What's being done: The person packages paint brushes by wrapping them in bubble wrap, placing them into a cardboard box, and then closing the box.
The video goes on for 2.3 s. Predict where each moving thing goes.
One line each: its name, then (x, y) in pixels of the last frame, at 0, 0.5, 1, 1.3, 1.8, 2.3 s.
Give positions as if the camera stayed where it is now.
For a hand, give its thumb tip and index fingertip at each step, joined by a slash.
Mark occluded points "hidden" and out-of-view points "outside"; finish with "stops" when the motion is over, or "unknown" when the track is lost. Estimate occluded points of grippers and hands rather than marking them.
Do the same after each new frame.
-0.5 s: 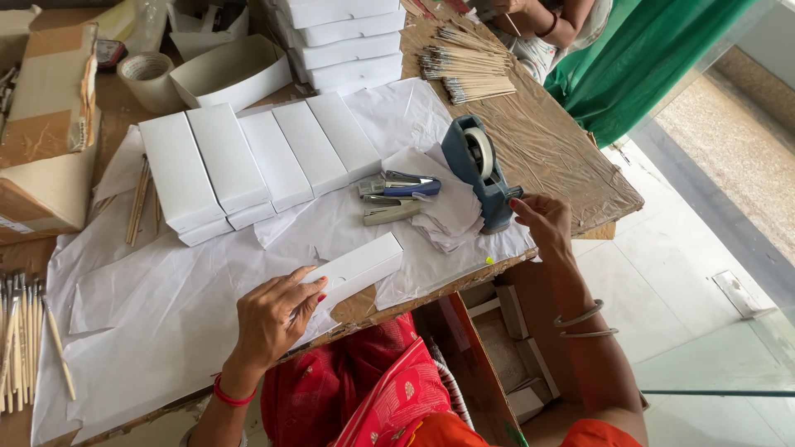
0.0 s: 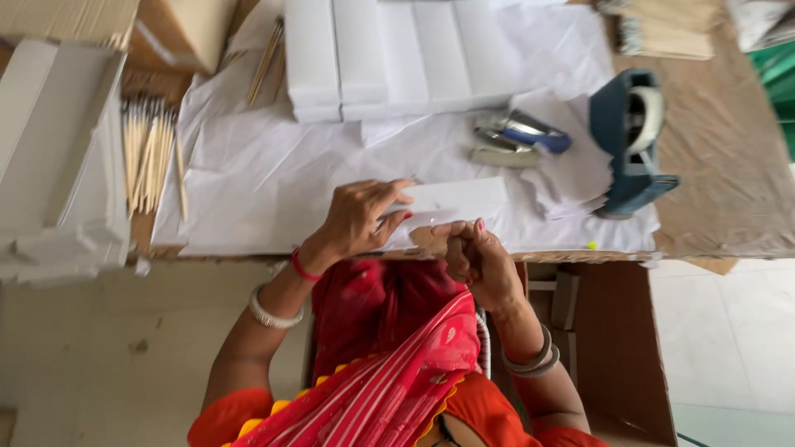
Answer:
long white cardboard box: (441, 202) (438, 205) (427, 202) (401, 181) (414, 186) (416, 186)
left hand: (406, 212)/(410, 186) (398, 219)/(420, 197) (374, 232)/(393, 186) (372, 205)/(359, 155) (416, 185)/(416, 179) (421, 184)/(420, 172)
right hand: (485, 220)/(441, 236) (470, 217)/(417, 225) (521, 226)/(524, 192) (465, 235)/(474, 194) (720, 192)/(695, 193) (709, 181)/(693, 180)

